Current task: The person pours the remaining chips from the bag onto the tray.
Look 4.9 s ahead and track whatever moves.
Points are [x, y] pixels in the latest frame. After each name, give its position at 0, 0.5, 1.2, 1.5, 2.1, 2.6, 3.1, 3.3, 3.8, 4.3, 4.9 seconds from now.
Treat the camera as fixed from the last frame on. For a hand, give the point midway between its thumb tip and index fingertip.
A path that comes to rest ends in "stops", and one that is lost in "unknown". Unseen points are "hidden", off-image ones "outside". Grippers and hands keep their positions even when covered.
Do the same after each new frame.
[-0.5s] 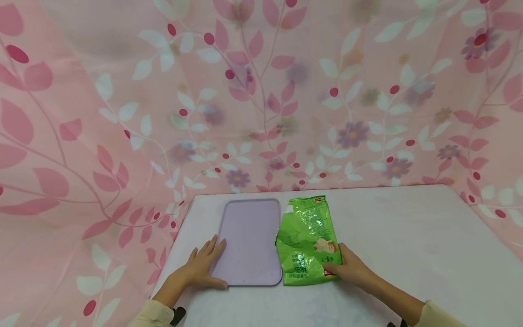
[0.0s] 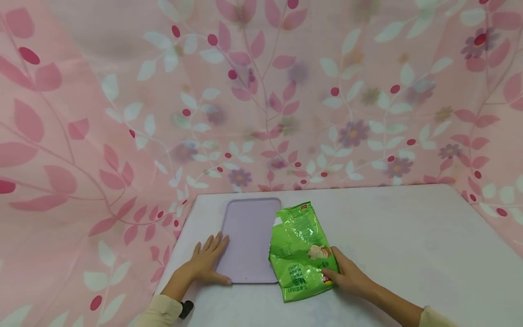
green chip bag: [302, 252] [317, 221] [272, 223] [275, 219] [270, 219] [270, 203] [268, 221] [270, 206] [268, 218] [268, 207] [274, 198]
right hand: [321, 260] [337, 237] [292, 231] [295, 227] [287, 233] [287, 224] [285, 235] [287, 227] [286, 232] [284, 226] [285, 224]

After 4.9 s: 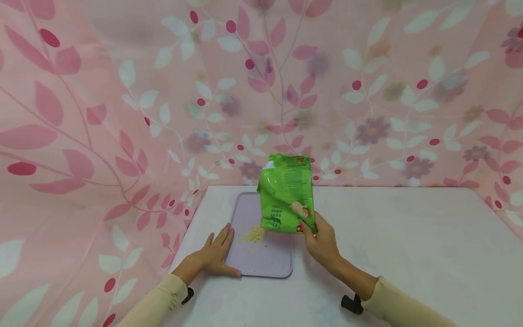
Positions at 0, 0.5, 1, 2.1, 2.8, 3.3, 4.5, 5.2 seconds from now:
green chip bag: [287, 193] [278, 207] [278, 212] [276, 213] [280, 210] [280, 204] [282, 210] [278, 210]
right hand: [298, 221] [294, 227] [294, 228] [292, 230] [295, 227] [298, 221] [297, 227] [294, 226]

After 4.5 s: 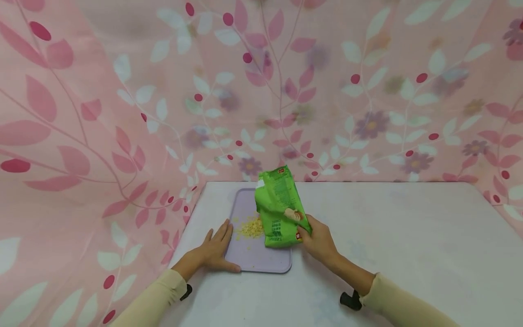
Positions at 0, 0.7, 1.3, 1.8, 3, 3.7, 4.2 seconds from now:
green chip bag: [281, 207] [277, 207] [278, 207] [281, 196] [279, 205] [277, 210] [283, 194]

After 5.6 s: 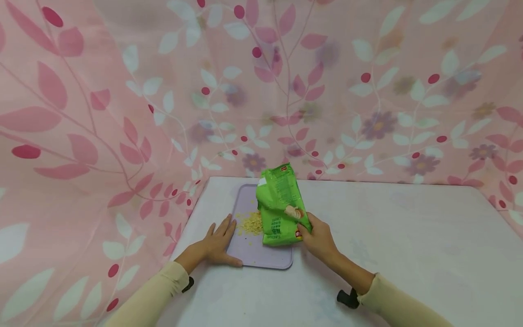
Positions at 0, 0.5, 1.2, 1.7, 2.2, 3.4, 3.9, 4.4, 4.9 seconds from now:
green chip bag: [282, 205] [282, 204] [280, 206] [284, 202] [284, 202] [296, 183] [283, 206] [282, 204] [286, 197]
right hand: [297, 220] [297, 221] [296, 220] [300, 217] [298, 220] [305, 212] [298, 221] [296, 220] [301, 216]

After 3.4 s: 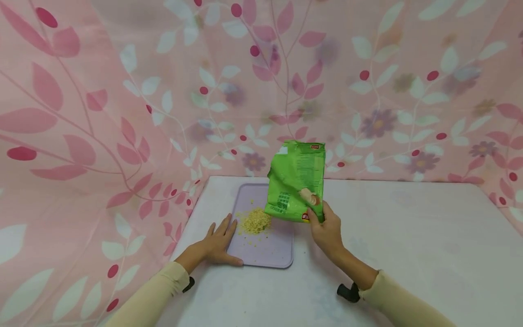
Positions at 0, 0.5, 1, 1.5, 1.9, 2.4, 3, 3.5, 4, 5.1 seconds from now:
green chip bag: [296, 182] [283, 205] [281, 203] [286, 196] [281, 204] [290, 185] [283, 206] [281, 204] stops
right hand: [304, 211] [298, 220] [295, 219] [300, 215] [297, 217] [300, 211] [298, 220] [298, 217] stops

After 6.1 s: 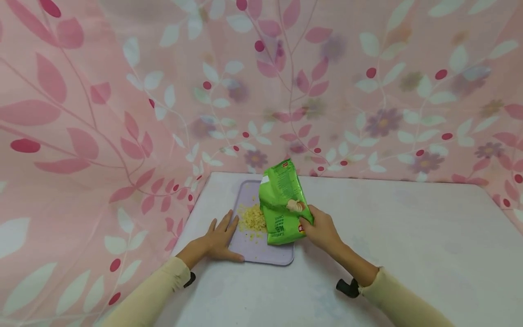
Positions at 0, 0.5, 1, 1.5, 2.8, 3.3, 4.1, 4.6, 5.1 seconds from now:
green chip bag: [284, 203] [294, 174] [283, 198] [277, 193] [284, 181] [278, 199] [281, 193] [284, 196] [294, 173]
right hand: [299, 218] [304, 203] [298, 212] [296, 207] [300, 192] [294, 201] [299, 205] [300, 206] [308, 198]

